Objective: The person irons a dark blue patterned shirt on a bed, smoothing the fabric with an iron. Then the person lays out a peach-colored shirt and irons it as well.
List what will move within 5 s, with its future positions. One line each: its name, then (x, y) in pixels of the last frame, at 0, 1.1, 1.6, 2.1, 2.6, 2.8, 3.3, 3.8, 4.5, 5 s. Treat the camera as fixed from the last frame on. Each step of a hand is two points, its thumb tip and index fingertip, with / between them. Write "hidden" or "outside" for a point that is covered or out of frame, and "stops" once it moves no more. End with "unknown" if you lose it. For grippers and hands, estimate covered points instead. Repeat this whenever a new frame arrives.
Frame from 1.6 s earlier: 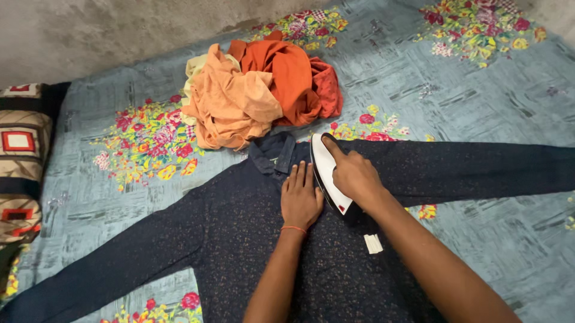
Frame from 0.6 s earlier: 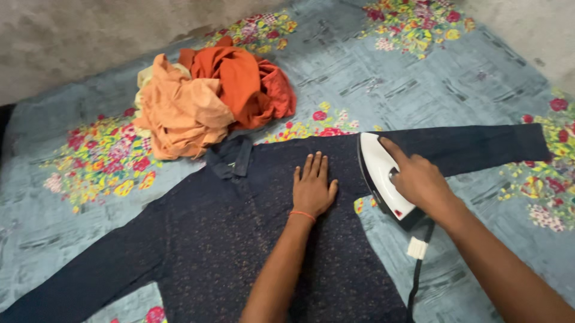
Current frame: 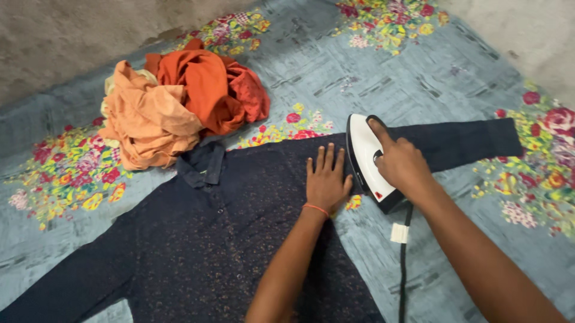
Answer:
white and black iron: (374, 163) (447, 155) (499, 166) (504, 166) (333, 272) (327, 306) (347, 275) (353, 268) outside outside
left hand: (349, 177)/(340, 149) (401, 179)/(399, 146) (413, 176)/(417, 150) (401, 197)/(401, 164) (286, 237)/(275, 212) (286, 255)/(276, 227) (301, 262)/(288, 233) (312, 277)/(296, 245) outside/(301, 301) outside/(300, 302)
right hand: (380, 159)/(374, 119) (455, 152)/(457, 112) (508, 163)/(511, 120) (511, 157)/(513, 112) (346, 270)/(319, 226) (333, 303)/(309, 259) (352, 274)/(338, 229) (358, 268)/(340, 221) outside/(343, 287) outside/(391, 291)

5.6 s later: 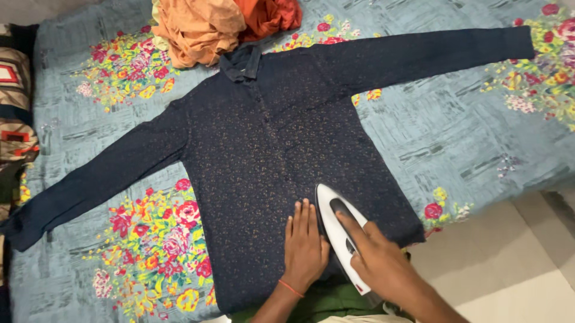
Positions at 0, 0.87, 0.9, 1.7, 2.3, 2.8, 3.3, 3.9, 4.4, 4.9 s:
white and black iron: (346, 240) (399, 223) (396, 224) (254, 203) (226, 204) (243, 233) (262, 249) (249, 287) (304, 191) (300, 161)
left hand: (322, 237)/(309, 206) (350, 240)/(333, 206) (349, 241)/(333, 206) (262, 235)/(243, 214) (250, 241)/(224, 224) (242, 260)/(215, 241) (221, 277)/(209, 254) (203, 278)/(191, 259) (266, 188)/(246, 166) (284, 163)/(275, 144)
right hand: (356, 255)/(344, 212) (407, 235)/(403, 188) (404, 234)/(400, 188) (263, 204)/(237, 170) (232, 202)/(200, 175) (257, 235)/(221, 209) (279, 248)/(239, 229) (264, 295)/(217, 268) (310, 193)/(301, 154) (307, 163)/(298, 127)

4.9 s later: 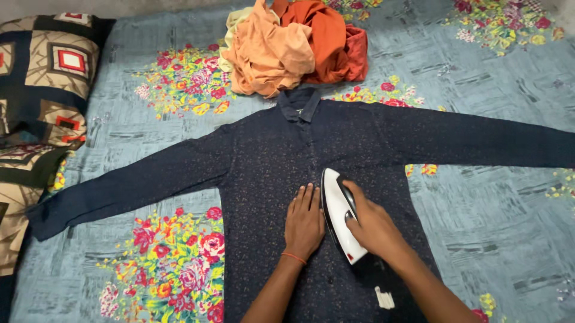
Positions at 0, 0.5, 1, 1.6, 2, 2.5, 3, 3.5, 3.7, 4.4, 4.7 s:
white and black iron: (344, 216) (356, 201) (381, 195) (425, 215) (347, 175) (334, 142) (387, 163) (376, 195) (355, 232) (414, 237) (420, 230)
left hand: (321, 210)/(316, 189) (324, 212)/(316, 187) (321, 211)/(312, 186) (323, 212)/(314, 187) (319, 170)/(313, 152) (315, 156)/(310, 137) (313, 157)/(308, 138) (325, 197)/(318, 174) (323, 212)/(315, 189) (333, 236)/(324, 208) (335, 242)/(326, 214)
right hand: (350, 219)/(349, 180) (359, 199)/(356, 160) (387, 195)/(385, 157) (429, 217)/(434, 175) (354, 172)/(342, 136) (340, 136)/(334, 104) (395, 163)/(394, 127) (378, 190)/(375, 152) (363, 229)/(352, 192) (421, 238)/(415, 196) (427, 230)/(424, 190)

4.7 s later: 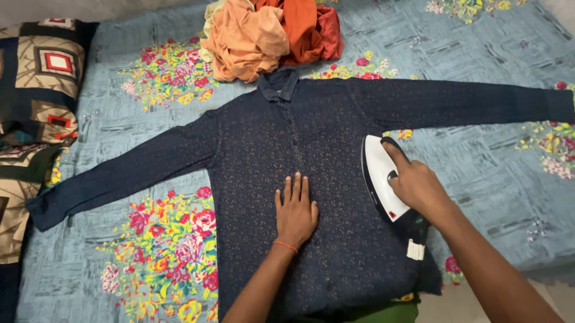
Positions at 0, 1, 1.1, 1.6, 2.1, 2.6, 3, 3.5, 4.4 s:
white and black iron: (386, 180) (489, 128) (509, 89) (490, 112) (486, 117) (456, 124) stops
dark blue patterned shirt: (300, 179) (300, 179) (300, 179) (300, 179) (300, 179) (300, 179) (300, 179) (300, 178) (274, 128)
left hand: (314, 203)/(304, 178) (469, 142)/(465, 141) (502, 129)/(494, 121) (484, 175)/(481, 139) (483, 176)/(477, 148) (350, 149)/(349, 139) (243, 116)/(239, 106) (218, 113)/(199, 112) (68, 2)/(71, 17)
right hand: (394, 181)/(389, 144) (483, 159)/(515, 134) (499, 134)/(528, 118) (468, 144)/(469, 139) (464, 160)/(510, 147) (354, 147)/(352, 142) (341, 99)/(346, 87) (352, 90)/(361, 79) outside

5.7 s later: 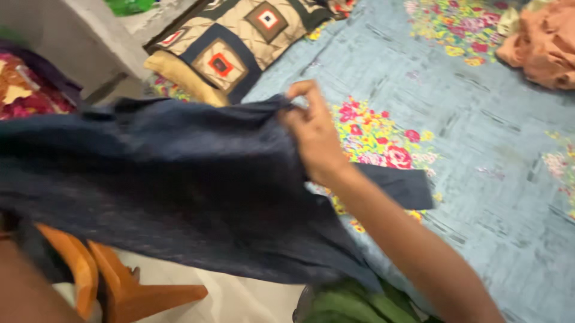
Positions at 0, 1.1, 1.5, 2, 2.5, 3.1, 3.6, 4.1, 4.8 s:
dark blue patterned shirt: (189, 188) (301, 149) (324, 156) (320, 143) stops
peach shirt: (544, 45) (544, 45) (544, 45) (544, 45) (544, 45) (544, 45) (544, 45) (520, 112) (500, 217)
left hand: (50, 160)/(59, 168) (153, 22)/(157, 32) (303, 72)/(295, 73) (301, 114)/(290, 90) (288, 158)/(286, 128) (532, 180)/(545, 164) outside (494, 141)/(503, 139) (482, 247)/(466, 251)
right hand: (278, 113)/(287, 95) (453, 123)/(482, 117) (436, 135)/(440, 129) (351, 219)/(348, 194) (355, 261)/(346, 250) (541, 182)/(542, 171) outside (520, 169)/(521, 167) (524, 286)/(568, 272)

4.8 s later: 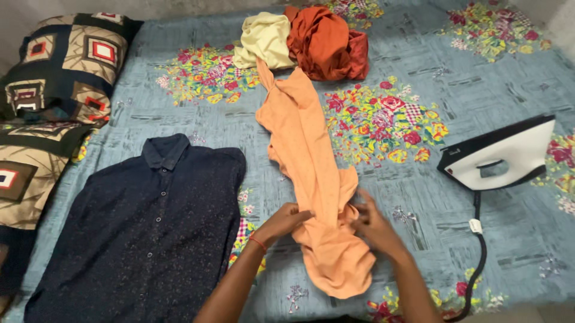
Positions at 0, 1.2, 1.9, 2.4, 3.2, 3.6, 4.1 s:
peach shirt: (314, 179) (359, 209) (346, 195) (342, 185) (321, 203) (327, 200) (355, 189)
left hand: (312, 212)/(309, 222) (310, 268)/(307, 262) (319, 150)/(319, 146) (292, 141)/(287, 138) (267, 169)/(256, 162) (252, 175)/(256, 160) (287, 181)/(280, 173)
right hand: (348, 219)/(361, 189) (479, 164)/(503, 158) (383, 174)/(411, 158) (401, 166)/(402, 158) (385, 209)/(386, 179) (373, 173)/(376, 173) (422, 140)/(426, 140)

